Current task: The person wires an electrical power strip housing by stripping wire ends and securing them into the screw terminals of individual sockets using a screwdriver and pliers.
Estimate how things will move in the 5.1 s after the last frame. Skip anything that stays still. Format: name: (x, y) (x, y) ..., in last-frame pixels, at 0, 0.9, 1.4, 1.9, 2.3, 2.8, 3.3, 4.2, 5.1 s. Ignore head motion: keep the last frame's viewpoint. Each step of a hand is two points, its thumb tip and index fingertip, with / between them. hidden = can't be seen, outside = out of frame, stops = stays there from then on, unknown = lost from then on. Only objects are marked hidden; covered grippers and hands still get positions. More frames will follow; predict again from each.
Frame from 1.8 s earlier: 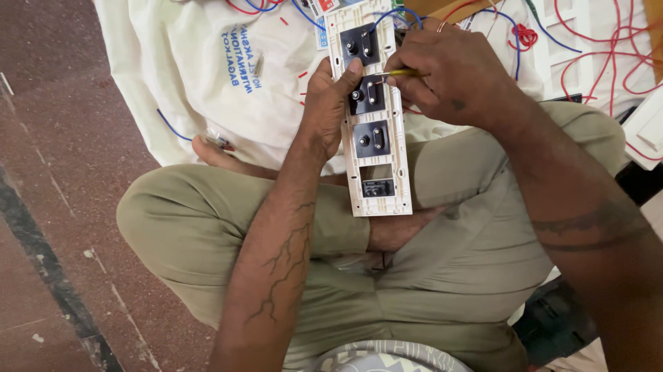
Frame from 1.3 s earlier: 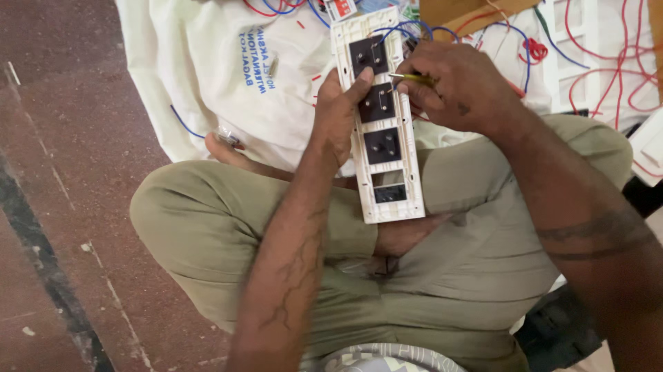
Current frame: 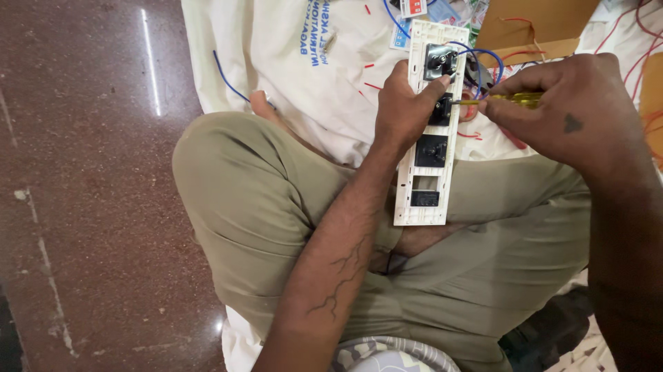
yellow screwdriver: (502, 100) (495, 101) (483, 102) (480, 110) (481, 110) (489, 93) (480, 98) (473, 91) (486, 90)
right hand: (495, 107)/(509, 92) (471, 117)/(484, 96) (461, 115)/(468, 94) (469, 115)/(468, 108) (471, 112)/(467, 105) (462, 112)/(466, 99) (461, 108)/(465, 97) (451, 105)/(455, 97) (457, 98)/(460, 94)

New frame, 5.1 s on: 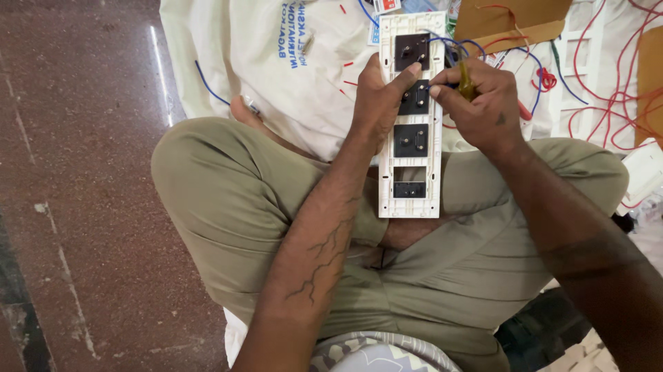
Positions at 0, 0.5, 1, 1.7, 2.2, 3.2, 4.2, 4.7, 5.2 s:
yellow screwdriver: (465, 79) (449, 95) (450, 91) (452, 82) (449, 92) (481, 92) (488, 71) (458, 79) (447, 85)
blue jumper wire: (462, 48) (463, 50) (452, 53) (455, 54) (458, 49) (460, 74) (459, 69) (448, 83) (454, 76)
left hand: (418, 67)/(411, 57) (420, 67)/(411, 55) (416, 68)/(401, 54) (407, 79)/(407, 64) (414, 81)/(404, 55) (426, 82)/(416, 63) (433, 83)/(425, 61) (431, 84)/(426, 67) (431, 81)/(418, 65)
right hand: (438, 88)/(440, 84) (438, 96)/(444, 84) (433, 90)/(437, 87) (434, 98)/(439, 85) (436, 93)/(438, 87) (466, 104)/(475, 80) (483, 89)/(479, 62) (444, 93)/(459, 70) (451, 94)/(479, 70)

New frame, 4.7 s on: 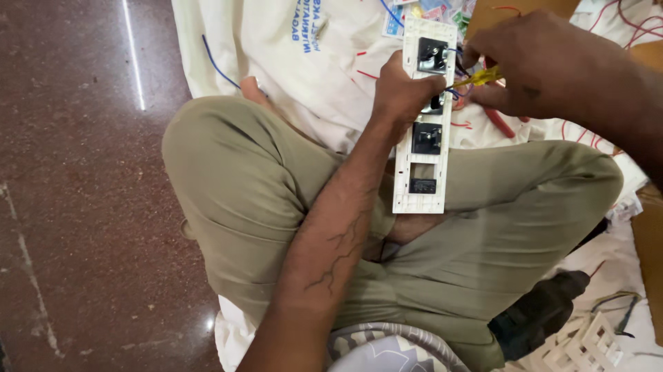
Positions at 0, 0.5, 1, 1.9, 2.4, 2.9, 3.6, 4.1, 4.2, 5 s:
white socket panel with black modules: (427, 118) (429, 113) (427, 114) (429, 113) (427, 114) (431, 115) stops
yellow screwdriver: (480, 77) (469, 83) (484, 79) (477, 83) (490, 84) (484, 90) (484, 96) (475, 95) stops
blue jumper wire: (461, 83) (468, 76) (466, 91) (468, 93) (466, 94) (472, 79) (488, 85) (484, 79) (479, 83) (479, 86)
left hand: (446, 82)/(440, 64) (446, 78)/(432, 61) (448, 81)/(432, 59) (456, 80)/(432, 56) (447, 79)/(429, 60) (452, 85)/(435, 58) (444, 61)/(444, 46) (438, 71)/(434, 61) (438, 70)/(429, 61) (438, 68)/(440, 50)
right hand: (466, 90)/(481, 69) (473, 92)/(502, 71) (470, 97)/(482, 68) (492, 86)/(522, 84) (493, 88)/(522, 90) (487, 103)/(501, 82) (513, 96)/(506, 84) (508, 110)/(496, 96) (501, 104)/(498, 97) (517, 98)/(496, 84)

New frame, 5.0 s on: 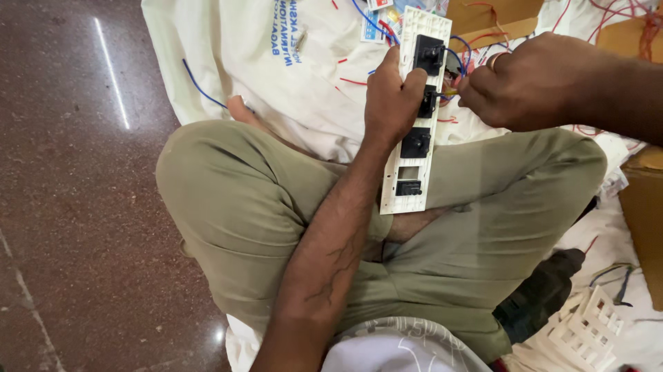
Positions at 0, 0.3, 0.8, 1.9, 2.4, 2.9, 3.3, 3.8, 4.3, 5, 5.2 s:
white socket panel with black modules: (416, 114) (413, 112) (413, 111) (394, 110) (379, 132) (390, 139) stops
yellow screwdriver: (454, 93) (455, 95) (445, 93) (466, 97) (499, 83) (486, 55) (496, 31) (407, 35) (434, 5) (515, 29) (557, 40)
blue jumper wire: (458, 83) (455, 83) (456, 71) (430, 100) (419, 113) (425, 118) stops
left hand: (416, 69)/(416, 51) (412, 72)/(413, 53) (409, 70)/(411, 49) (397, 50)/(382, 45) (372, 75)/(353, 74) (364, 47)/(303, 27) outside outside outside/(335, 18) outside outside
right hand: (496, 93)/(474, 80) (461, 101)/(482, 100) (463, 109)/(472, 91) (446, 104)/(442, 119) (468, 89)/(473, 80) (452, 80)/(470, 83) (470, 59)/(472, 58) (388, 49)/(397, 39) (412, 27)/(413, 34) (496, 48)/(500, 42) (526, 63)/(539, 55)

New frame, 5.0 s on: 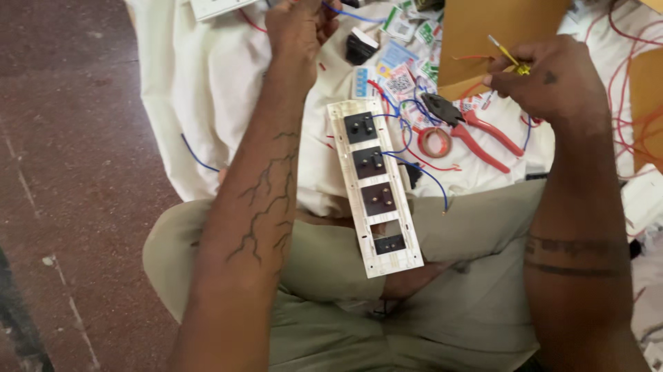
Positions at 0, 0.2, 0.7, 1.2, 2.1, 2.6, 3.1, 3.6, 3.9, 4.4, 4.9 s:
yellow screwdriver: (512, 59) (562, 64) (532, 95) (516, 90) (436, 98) (438, 102) (448, 84) (441, 92) (445, 87) (449, 107) (443, 111)
short blue wire: (528, 124) (528, 124) (528, 124) (521, 101) (401, 126) (379, 101) (350, 105) (354, 93) (354, 98) (349, 98) (310, 103)
left hand: outside outside/(319, 2) (376, 154)/(377, 122) (364, 81)/(349, 68) (409, 51)/(423, 43) (400, 105)/(402, 54) (397, 94)/(392, 92) (388, 86)/(385, 85) stops
right hand: (492, 80)/(498, 73) (530, 90)/(546, 81) (519, 111)/(530, 109) (513, 117)/(525, 109) (424, 99)/(424, 111) (400, 109)/(410, 89) (428, 95)/(421, 101) (409, 110)/(415, 90) (422, 102)/(415, 103) (409, 101)/(426, 92) (406, 102)/(416, 99)

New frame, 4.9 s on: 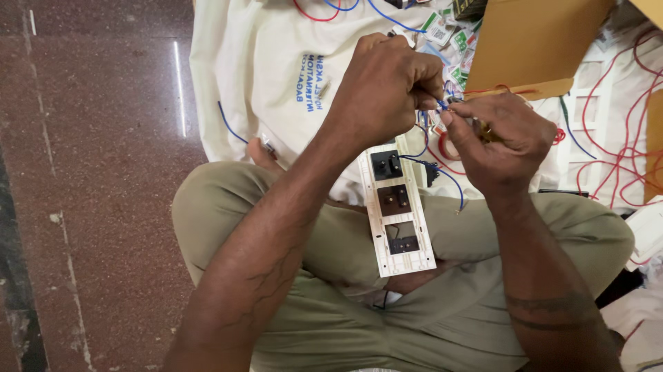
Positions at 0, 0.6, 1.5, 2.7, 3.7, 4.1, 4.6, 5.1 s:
yellow screwdriver: (483, 128) (475, 122) (430, 122) (398, 101) (392, 114) (392, 118) (399, 107) (398, 117)
short blue wire: (442, 104) (437, 80) (383, 60) (394, 64) (394, 64) (394, 82) (397, 81) (401, 80)
left hand: (428, 97)/(427, 95) (440, 66)/(416, 82) (379, 89)/(370, 79) (380, 86)/(368, 66) (381, 89)/(374, 74) (383, 103)/(374, 79) (387, 100)/(376, 81) (390, 99)/(375, 82)
right hand: (447, 113)/(457, 112) (464, 99)/(464, 98) (414, 133)/(418, 108) (388, 124)/(388, 99) (396, 112)/(409, 104) (397, 116)/(400, 105) (396, 115)/(399, 100) (400, 120)/(414, 98)

